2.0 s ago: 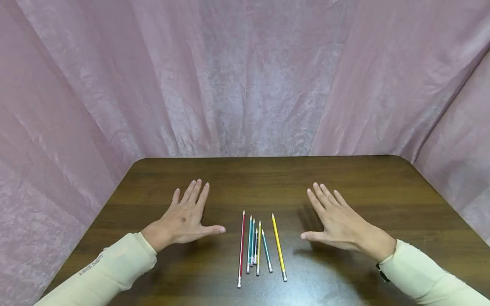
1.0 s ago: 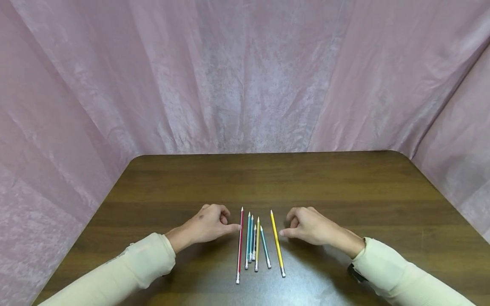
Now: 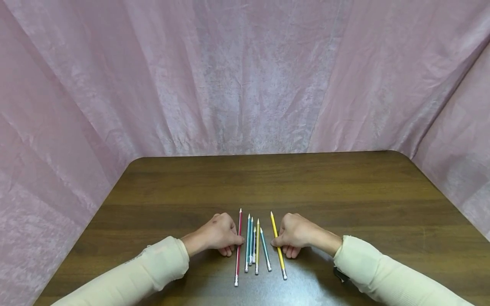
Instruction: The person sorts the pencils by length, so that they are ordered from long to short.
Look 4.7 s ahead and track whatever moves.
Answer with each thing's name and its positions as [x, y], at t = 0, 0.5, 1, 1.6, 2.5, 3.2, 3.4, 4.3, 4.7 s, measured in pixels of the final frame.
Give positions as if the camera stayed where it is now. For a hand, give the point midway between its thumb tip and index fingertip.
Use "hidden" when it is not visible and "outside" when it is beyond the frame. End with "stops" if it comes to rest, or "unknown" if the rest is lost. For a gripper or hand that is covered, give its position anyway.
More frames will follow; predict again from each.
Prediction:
red pencil: [238, 246] [236, 237] [233, 219] [231, 203] [229, 188] [226, 178] [225, 178] [220, 176] [217, 177]
bright yellow pencil: [278, 245] [278, 236] [282, 221] [276, 205] [271, 195] [269, 192] [269, 192] [266, 192] [263, 191]
left hand: [236, 243] [235, 235] [231, 217] [229, 201] [228, 186] [225, 176] [225, 175] [220, 175] [217, 175]
right hand: [274, 246] [277, 238] [280, 224] [274, 209] [268, 198] [266, 195] [266, 194] [264, 194] [260, 192]

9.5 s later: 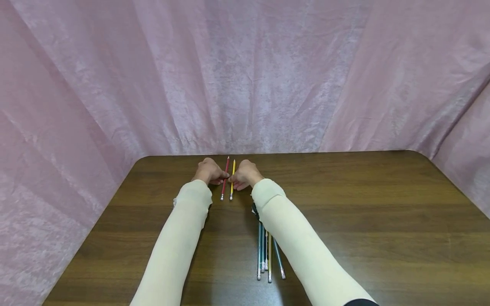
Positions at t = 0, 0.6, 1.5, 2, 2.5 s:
left hand: [224, 175] [224, 176] [222, 173] [232, 175] [241, 186]
right hand: [230, 180] [229, 181] [235, 175] [248, 176] [260, 187]

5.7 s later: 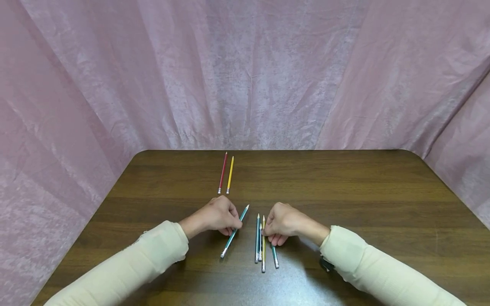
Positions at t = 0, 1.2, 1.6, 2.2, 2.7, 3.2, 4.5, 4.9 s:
long teal pencil: [235, 231] [235, 222] [237, 216] [240, 207] [243, 201] [242, 195] [242, 179] [241, 177]
yellow striped pencil: [263, 243] [266, 237] [276, 218] [283, 213] [286, 209] [286, 206] stops
left hand: [236, 226] [235, 216] [236, 211] [238, 202] [241, 196] [240, 191] [241, 175] [240, 173]
right hand: [262, 234] [262, 231] [272, 213] [280, 210] [283, 206] [282, 204] stops

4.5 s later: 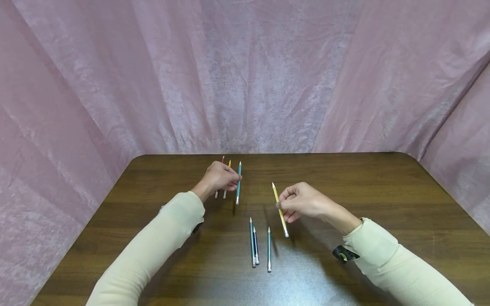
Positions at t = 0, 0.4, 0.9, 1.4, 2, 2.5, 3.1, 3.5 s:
yellow striped pencil: [279, 209] [280, 209] [281, 209] [282, 210] [281, 212] [282, 211] [279, 206] [273, 195]
right hand: [276, 207] [276, 206] [278, 207] [279, 208] [279, 209] [278, 209] [276, 204] [270, 194]

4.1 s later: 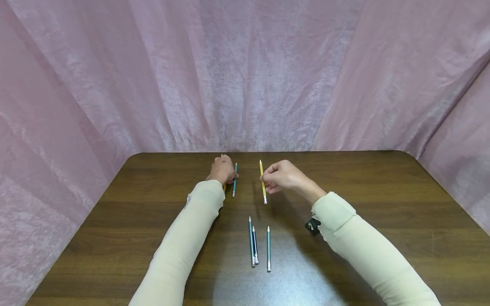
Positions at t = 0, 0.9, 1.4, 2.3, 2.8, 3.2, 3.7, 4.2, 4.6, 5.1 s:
yellow striped pencil: [263, 181] [252, 174] [250, 174] [247, 176] [246, 178] [246, 179] stops
right hand: [260, 180] [249, 174] [247, 172] [244, 174] [244, 176] stops

